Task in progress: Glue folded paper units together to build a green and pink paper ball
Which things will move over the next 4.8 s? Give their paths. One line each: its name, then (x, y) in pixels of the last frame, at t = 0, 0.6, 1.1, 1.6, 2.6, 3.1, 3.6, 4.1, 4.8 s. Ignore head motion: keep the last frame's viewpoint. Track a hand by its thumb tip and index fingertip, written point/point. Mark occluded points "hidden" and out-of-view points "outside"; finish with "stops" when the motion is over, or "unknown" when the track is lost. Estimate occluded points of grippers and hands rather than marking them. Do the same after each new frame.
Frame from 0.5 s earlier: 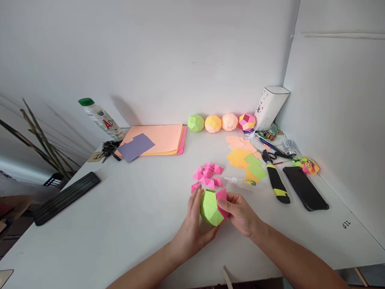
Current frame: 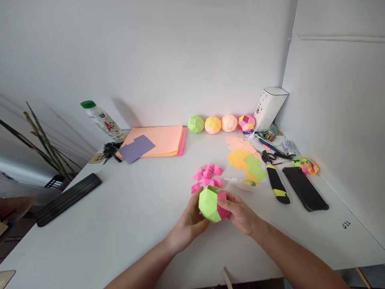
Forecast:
green and pink partly built paper ball: (213, 205) (214, 204) (199, 211) (199, 213) (210, 214) (188, 192) (193, 193) (198, 196) (201, 199)
pink folded paper unit: (217, 183) (217, 183) (217, 183) (217, 183) (217, 183) (217, 183) (214, 182) (212, 186) (210, 202)
left hand: (210, 219)/(205, 186) (197, 192)/(218, 198) (187, 190)/(207, 193) (188, 191)/(205, 191) (203, 204)/(213, 191) (177, 183)/(191, 176) (184, 183)/(197, 179) (189, 188)/(200, 180) (195, 190)/(203, 183)
right hand: (217, 198)/(213, 201) (223, 184)/(211, 192) (230, 188)/(231, 198) (211, 208)/(209, 193) (216, 197)/(210, 192) (220, 192)/(214, 188) (217, 194)/(210, 188) (216, 192)/(212, 194) (214, 206)/(213, 205)

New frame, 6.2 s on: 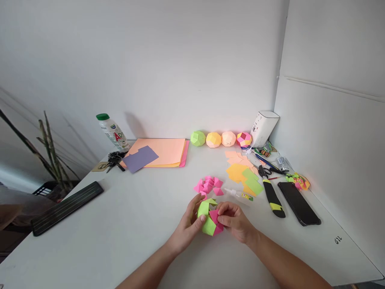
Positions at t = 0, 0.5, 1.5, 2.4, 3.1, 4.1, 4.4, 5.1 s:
green and pink partly built paper ball: (209, 218) (209, 223) (210, 230) (208, 228) (216, 233) (208, 242) stops
pink folded paper unit: (214, 216) (212, 217) (222, 204) (220, 203) (214, 204) (202, 206) (197, 201) (199, 202)
small clear glue bottle: (240, 197) (240, 197) (240, 197) (240, 197) (240, 197) (238, 195) (235, 191) (223, 210)
left hand: (203, 215)/(202, 195) (216, 243)/(210, 198) (211, 255)/(215, 206) (190, 204)/(208, 202) (202, 211)/(221, 206) (202, 204)/(202, 211) (195, 200)/(196, 205) (197, 200)/(199, 201)
right hand: (219, 219)/(221, 216) (216, 219)/(218, 218) (225, 200)/(224, 202) (224, 200)/(222, 200) (221, 204)/(215, 202) (238, 198)/(234, 188) (231, 195)/(231, 187) (221, 215)/(223, 202)

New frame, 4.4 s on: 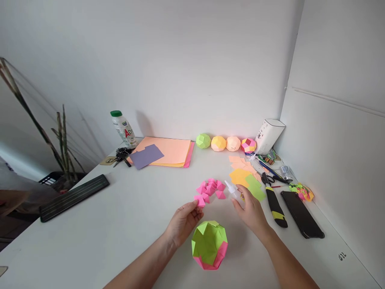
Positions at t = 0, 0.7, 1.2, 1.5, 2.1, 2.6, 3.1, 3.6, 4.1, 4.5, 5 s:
small clear glue bottle: (238, 195) (226, 211) (226, 216) (226, 216) (216, 200) (216, 195) stops
right hand: (234, 199)/(234, 190) (224, 217)/(227, 204) (222, 224)/(225, 211) (222, 221)/(226, 209) (209, 204)/(212, 193) (209, 202)/(213, 190) (209, 202)/(213, 190) (208, 204)/(212, 192) (208, 204)/(212, 192) stops

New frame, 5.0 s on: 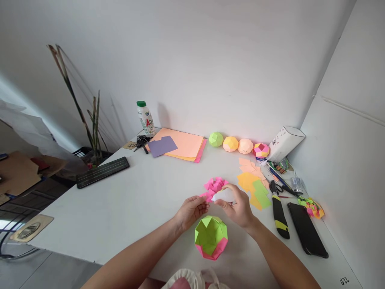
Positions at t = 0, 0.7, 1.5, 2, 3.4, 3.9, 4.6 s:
green and pink partly built paper ball: (211, 237) (211, 237) (211, 237) (211, 237) (211, 237) (211, 237) (204, 216)
small clear glue bottle: (224, 196) (223, 197) (224, 196) (229, 190) (223, 211) (211, 221) (221, 199)
left hand: (207, 196)/(205, 201) (207, 196)/(205, 201) (207, 196)/(205, 201) (206, 195)/(206, 200) (202, 191)/(204, 197) (200, 188)/(201, 196) (207, 194)/(212, 200)
right hand: (216, 199)/(221, 190) (215, 201)/(221, 192) (216, 200)/(220, 191) (229, 186)/(229, 184) (227, 192)/(222, 199) (216, 203)/(213, 208) (228, 184)/(224, 186)

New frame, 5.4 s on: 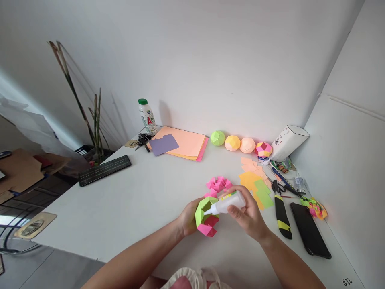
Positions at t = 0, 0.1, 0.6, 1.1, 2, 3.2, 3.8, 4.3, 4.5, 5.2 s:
green and pink partly built paper ball: (206, 217) (206, 217) (207, 218) (207, 219) (207, 220) (207, 218) (210, 228) (210, 235) (209, 239) (217, 222)
pink folded paper unit: (211, 194) (211, 194) (211, 195) (211, 195) (211, 195) (212, 194) (214, 201) (216, 208) (217, 212) (241, 201)
small clear glue bottle: (228, 203) (227, 210) (226, 215) (225, 217) (224, 215) (229, 200) (245, 198) (250, 199) stops
left hand: (211, 199)/(214, 204) (211, 199)/(214, 204) (211, 199)/(214, 205) (212, 200)/(215, 206) (212, 200)/(214, 206) (211, 199)/(216, 204) (211, 201)/(217, 209) (216, 205)/(217, 214) (219, 209)/(221, 220) (212, 208)/(223, 208)
right hand: (227, 204)/(227, 195) (224, 214)/(226, 200) (218, 226)/(221, 207) (217, 230)/(219, 209) (217, 224)/(221, 206) (236, 188)/(229, 192) (243, 202)/(250, 209) (230, 206)/(226, 210) (221, 211)/(222, 220) (244, 204)/(243, 210)

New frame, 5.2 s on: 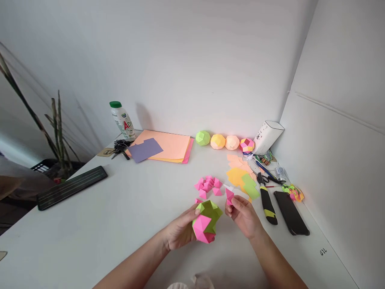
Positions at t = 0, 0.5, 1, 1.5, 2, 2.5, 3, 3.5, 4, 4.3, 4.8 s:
pink folded paper unit: (229, 197) (223, 214) (218, 225) (216, 227) (214, 227) (212, 229) stops
left hand: (202, 208)/(213, 207) (205, 229)/(212, 202) (203, 247)/(210, 201) (203, 246)/(208, 200) (203, 246)/(209, 200) (203, 241)/(210, 200) (203, 244)/(212, 203) (204, 237)/(212, 203) (204, 244)/(212, 202) (215, 261)/(214, 205) (208, 256)/(215, 206)
right hand: (232, 199)/(232, 205) (223, 219)/(224, 225) (219, 229)/(219, 230) (219, 231)/(221, 235) (216, 231)/(219, 236) (214, 233)/(212, 233) (216, 227)/(214, 227) (215, 230)/(218, 232) (217, 228)/(220, 228) (217, 227)/(219, 228) (213, 230)/(218, 231)

